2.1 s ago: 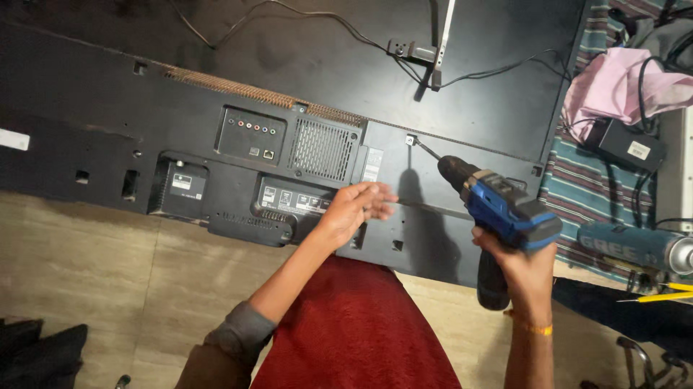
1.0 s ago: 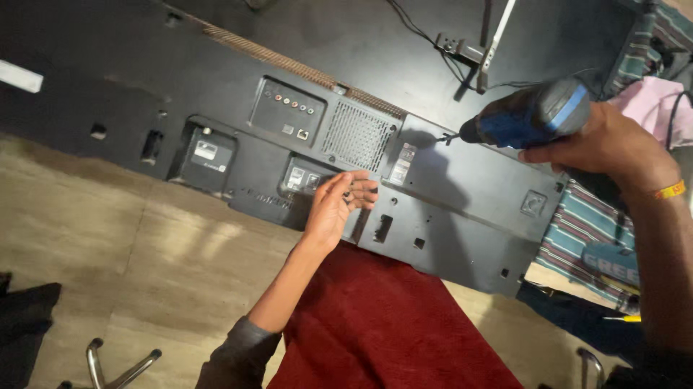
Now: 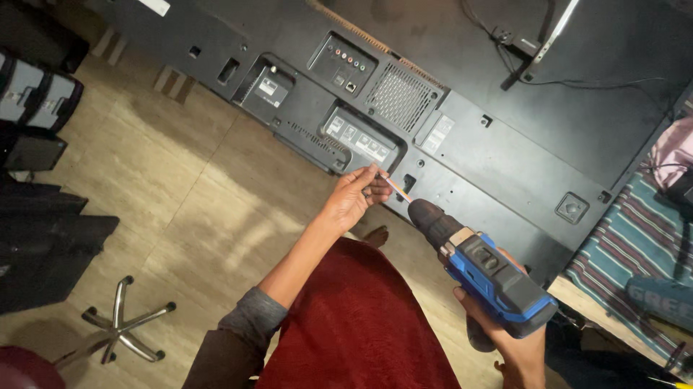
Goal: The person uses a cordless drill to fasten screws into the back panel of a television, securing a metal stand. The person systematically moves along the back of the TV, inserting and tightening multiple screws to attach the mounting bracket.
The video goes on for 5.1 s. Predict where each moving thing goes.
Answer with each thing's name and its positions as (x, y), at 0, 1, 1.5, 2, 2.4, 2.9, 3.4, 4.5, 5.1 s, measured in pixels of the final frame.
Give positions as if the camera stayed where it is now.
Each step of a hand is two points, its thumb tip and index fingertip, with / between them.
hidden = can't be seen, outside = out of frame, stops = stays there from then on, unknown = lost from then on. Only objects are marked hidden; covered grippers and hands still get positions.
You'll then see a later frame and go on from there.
blue and black cordless drill: (487, 279) (442, 317) (404, 271) (305, 196) (296, 160) (304, 151) (180, 88) outside outside
left hand: (371, 168)/(382, 176) (348, 202)/(363, 206) (317, 168)/(332, 173) (227, 119)/(243, 123) (212, 103)/(229, 106) (193, 72)/(211, 75) (125, 31)/(143, 37) (119, 21)/(147, 35) (90, 6)/(120, 17)
right hand: (458, 297)/(487, 256) (417, 328)/(449, 287) (372, 289)/(405, 252) (280, 215)/(315, 181) (271, 179)/(302, 144) (279, 174)/(306, 135) (148, 103)/(196, 76) outside outside

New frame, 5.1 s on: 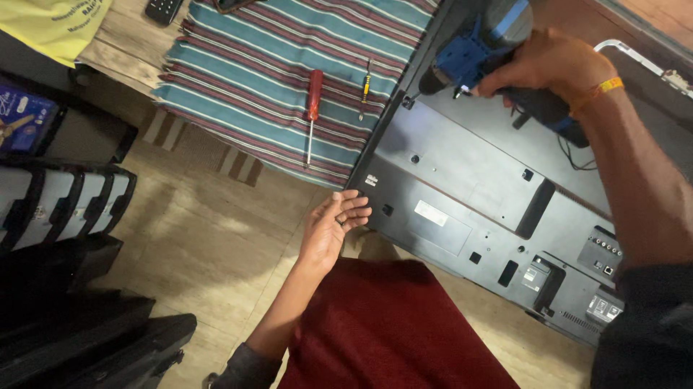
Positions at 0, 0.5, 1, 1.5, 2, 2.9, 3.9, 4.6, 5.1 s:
blue and black cordless drill: (487, 52) (485, 77) (519, 262) (489, 327) (546, 367) outside outside outside outside
left hand: (335, 195)/(355, 194) (328, 179)/(356, 173) (357, 170)/(371, 173) (374, 194)/(380, 192) (423, 215)/(430, 216) (518, 253)/(522, 253) (551, 239)/(556, 243) (562, 226)/(568, 228) (561, 216)/(572, 226)
right hand: (483, 95)/(504, 89) (477, 114)/(493, 93) (490, 287)/(513, 259) (462, 346)/(492, 304) (521, 381)/(550, 339) outside/(591, 367) outside outside outside

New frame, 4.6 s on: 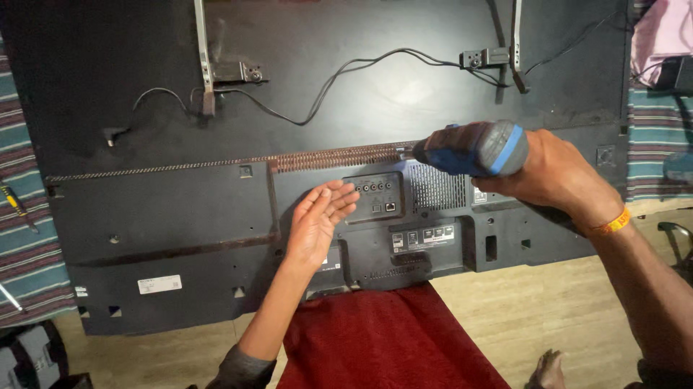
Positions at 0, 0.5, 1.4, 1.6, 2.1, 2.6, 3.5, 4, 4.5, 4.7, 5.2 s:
blue and black cordless drill: (476, 151) (484, 145) (545, 372) (582, 386) (636, 383) (663, 352) (644, 302) outside (550, 274) (524, 259) (423, 281)
left hand: (325, 190)/(339, 184) (311, 186)/(340, 180) (409, 207)/(419, 218) (436, 219)/(439, 233) (486, 239)/(501, 239) (515, 259)/(519, 256) (524, 281)/(528, 281) (499, 259)/(503, 257) (443, 250)/(453, 245) (423, 271)/(435, 265) (382, 293)/(392, 288)
right hand: (480, 181)/(489, 156) (486, 187)/(497, 162) (492, 372)/(524, 328) (525, 377)/(557, 338) (575, 375)/(606, 337) (599, 357)/(624, 314) (624, 329)/(601, 271) (667, 348)/outside (537, 295)/(559, 252) (521, 292)/(531, 246) (429, 323)/(414, 285)

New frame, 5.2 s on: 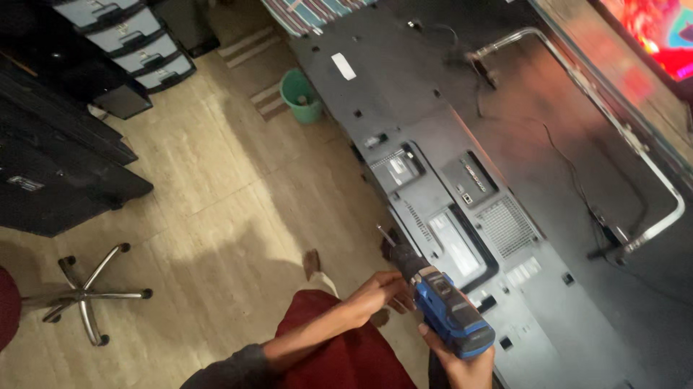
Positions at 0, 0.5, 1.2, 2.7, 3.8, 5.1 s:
blue and black cordless drill: (444, 308) (378, 176) (320, 53) outside stops
thin black power cable: (550, 140) (550, 140) (550, 140) (550, 140) (600, 182) hidden
left hand: (406, 280)/(413, 289) (333, 216)/(346, 210) (292, 84)/(281, 71) outside (477, 184)/(477, 185) (469, 251)/(470, 245)
right hand: (423, 329)/(448, 295) (353, 169)/(369, 159) (306, 47)/(305, 48) (306, 23)/(321, 26) (400, 203)/(435, 221) unknown

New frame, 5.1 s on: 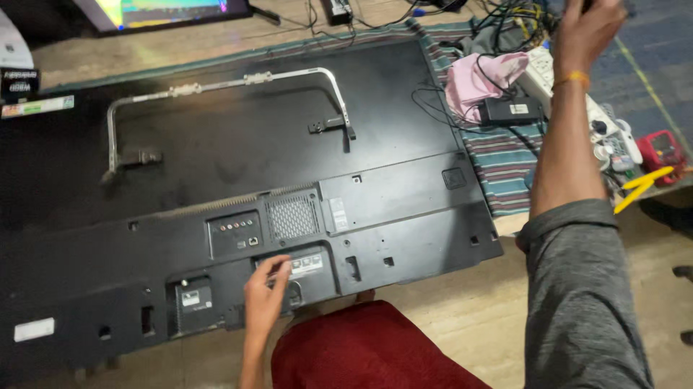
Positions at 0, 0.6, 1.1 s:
thin black power cable: hidden (409, 107) (432, 103)
left hand: (286, 267)/(285, 260) (303, 279)/(300, 274) (303, 285)/(300, 281)

